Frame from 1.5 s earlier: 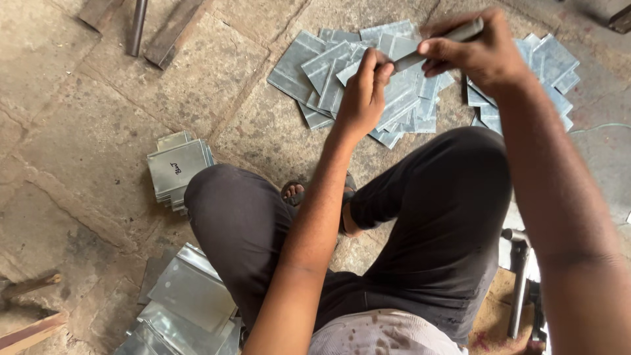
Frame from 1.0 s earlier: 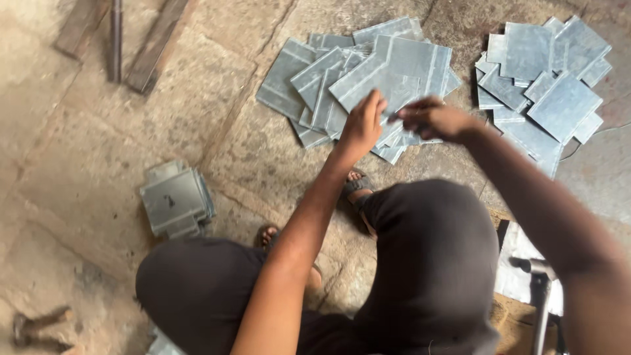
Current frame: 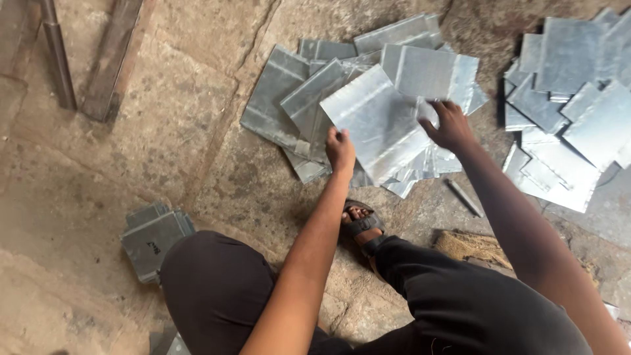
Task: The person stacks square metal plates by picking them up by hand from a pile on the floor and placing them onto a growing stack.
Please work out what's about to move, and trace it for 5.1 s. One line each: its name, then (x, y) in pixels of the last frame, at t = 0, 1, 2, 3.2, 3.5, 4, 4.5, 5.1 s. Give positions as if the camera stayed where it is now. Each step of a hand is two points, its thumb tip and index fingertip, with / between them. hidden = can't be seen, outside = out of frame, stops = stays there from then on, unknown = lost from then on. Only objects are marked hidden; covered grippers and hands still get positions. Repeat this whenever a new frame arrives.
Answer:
stack of square metal plates: (375, 123) (270, 154) (265, 155) (276, 162) (272, 160) (277, 160) (276, 161) (279, 157)
square metal plate: hidden (394, 125) (380, 129) (280, 133) hidden hidden hidden hidden
square metal plate: hidden hidden hidden (374, 123) (375, 126) (333, 135) hidden hidden
square metal plate: (430, 79) (430, 79) (430, 79) (430, 79) (430, 79) (430, 79) (430, 79) (413, 96)
left hand: (346, 124)/(341, 126) (251, 144)/(240, 139) (239, 123)/(221, 101) (228, 117)/(225, 108) (223, 115)/(223, 108) (221, 118)/(234, 113) (230, 118)/(227, 112) (224, 121)/(238, 114)
right hand: (412, 116)/(423, 90) (327, 121)/(331, 112) (373, 136)/(397, 82) (278, 133)/(281, 120) (349, 104)/(375, 88) (336, 113)/(343, 98) (322, 107)/(327, 89) (414, 102)/(447, 43)

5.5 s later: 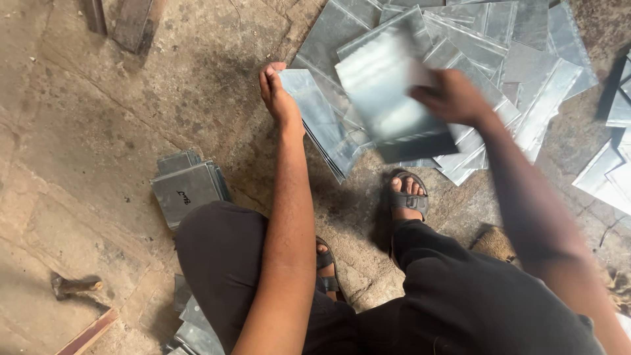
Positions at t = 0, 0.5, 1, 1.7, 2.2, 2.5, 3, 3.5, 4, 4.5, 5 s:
square metal plate: hidden (455, 101) (422, 115) hidden hidden hidden hidden hidden hidden hidden hidden
square metal plate: (388, 62) (388, 62) (388, 62) (388, 62) (375, 79) (352, 100) hidden hidden hidden hidden hidden
square metal plate: hidden hidden hidden (459, 73) (459, 73) (459, 73) (448, 83) (377, 95) hidden hidden hidden
square metal plate: hidden hidden hidden hidden hidden hidden hidden (437, 78) (437, 78) (418, 84) (344, 101)
left hand: (266, 68)/(282, 64) (275, 63)/(279, 56) (269, 66)/(282, 57) (275, 62)/(281, 51) (277, 58)/(285, 51) (278, 58)/(282, 50) (278, 62)/(284, 54) (276, 60)/(283, 53) (282, 60)/(284, 52) stops
right hand: (410, 91)/(417, 97) (375, 66)/(375, 57) (436, 102)/(454, 93) (354, 77)/(356, 74) (391, 71)/(401, 54) (359, 102)/(362, 84) (453, 98)/(492, 84) (389, 93)/(393, 55) (425, 85)/(442, 81) (422, 76)/(453, 62) (350, 98)/(354, 80)

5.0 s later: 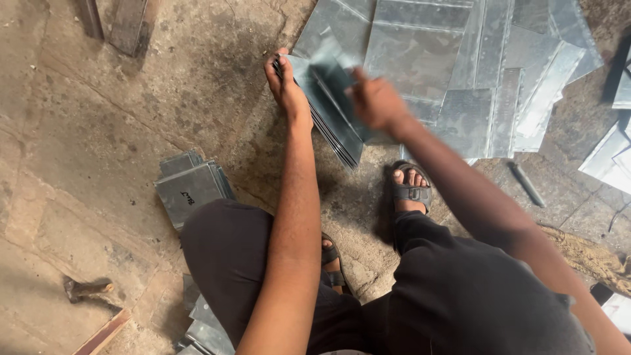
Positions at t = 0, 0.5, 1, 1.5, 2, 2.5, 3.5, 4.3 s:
stack of square metal plates: (325, 111) (327, 112) (327, 114) (324, 111) (324, 112) (330, 113) (292, 126) (215, 92)
square metal plate: (416, 54) (410, 64) (375, 64) (329, 94) hidden hidden hidden hidden
left hand: (278, 50)/(281, 43) (280, 50)/(283, 45) (281, 50)/(280, 48) (278, 51)/(281, 45) (303, 61)/(283, 48) (307, 54)/(284, 35) (250, 95)/(250, 102) (184, 89)/(179, 101)
right hand: (348, 91)/(352, 72) (425, 74)/(464, 58) (391, 65)/(399, 41) (348, 108)/(343, 86) (378, 67)/(365, 68) (432, 11)/(420, 43) (316, 145)/(319, 145) (222, 101)/(254, 80)

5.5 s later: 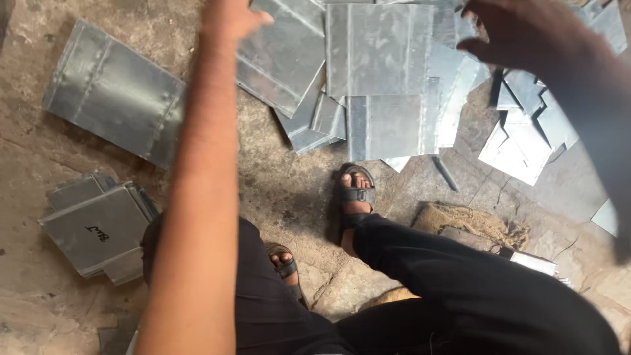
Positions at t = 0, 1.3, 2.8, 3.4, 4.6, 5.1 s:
stack of square metal plates: hidden hidden (277, 91) (267, 85) (249, 148) (245, 150)
square metal plate: hidden hidden (344, 67) (330, 72) hidden hidden
left hand: (287, 24)/outside (364, 153)/(376, 131) (280, 100)/(246, 93) (278, 111)/(256, 105) (224, 127)/(186, 92) (211, 115)/(170, 97)
right hand: (461, 49)/(465, 18) (382, 61)/outside (369, 88)/(392, 62) (341, 83)/(336, 65) (302, 113)/(299, 91) (333, 71)/(342, 31)

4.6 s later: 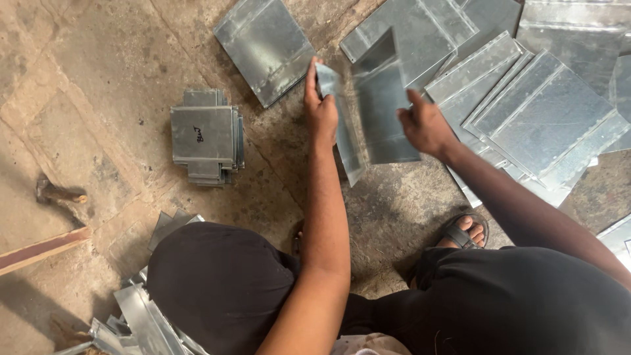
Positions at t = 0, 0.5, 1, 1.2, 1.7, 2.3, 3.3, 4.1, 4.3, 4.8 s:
square metal plate: (547, 118) (547, 118) (547, 131) (536, 129) (373, 114) hidden hidden hidden hidden hidden
square metal plate: hidden hidden hidden hidden (538, 123) (525, 118) hidden hidden hidden hidden
square metal plate: hidden hidden hidden hidden hidden hidden (504, 98) (426, 110) (385, 110) hidden
left hand: (329, 97)/(314, 56) (324, 84)/(301, 58) (328, 71)/(318, 53) (324, 70)/(322, 56) (319, 66)/(321, 54) (352, 76)/(331, 59) (336, 78)/(319, 50) (325, 69)/(326, 54) (323, 70)/(324, 55) (339, 79)/(325, 56)
right hand: (401, 111)/(407, 93) (449, 85)/(475, 52) (566, 120)/(612, 101) (556, 124)/(580, 111) (377, 109)/(373, 99) (526, 112)/(575, 69) (426, 73)/(420, 70) (441, 93)/(452, 75) (399, 90)/(405, 81) (429, 75)/(429, 44)

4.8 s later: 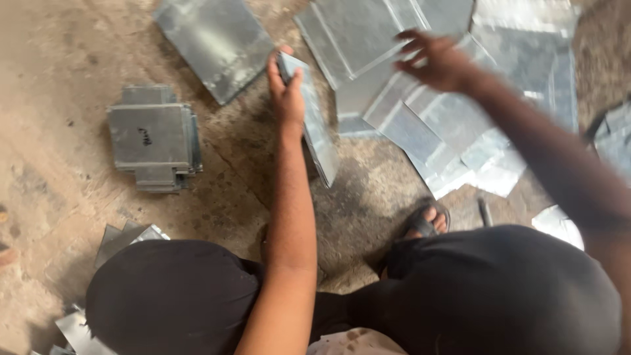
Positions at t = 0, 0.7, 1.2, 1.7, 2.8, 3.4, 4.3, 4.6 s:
stack of square metal plates: (312, 118) (322, 125) (321, 122) (320, 109) (308, 117) (311, 114) stops
square metal plate: (355, 35) (351, 35) (396, 59) hidden hidden hidden hidden hidden
square metal plate: hidden hidden hidden (465, 102) (350, 110) hidden hidden hidden
square metal plate: hidden hidden hidden hidden (442, 112) (425, 122) hidden hidden
square metal plate: hidden hidden hidden (380, 69) (380, 69) (380, 69) (380, 69) (374, 84)
left hand: (298, 71)/(282, 46) (319, 78)/(304, 53) (317, 71)/(302, 47) (323, 62)/(296, 36) (290, 59)/(284, 41) (292, 59)/(284, 39) (295, 60)/(286, 39) (296, 58)/(290, 39)
right hand: (391, 67)/(390, 34) (357, 50)/outside (420, 46)/(420, 29) (349, 109)/(339, 115) (356, 98)/(365, 88) (435, 117)/(462, 81) (366, 102)/(372, 86) (388, 86)/(407, 76)

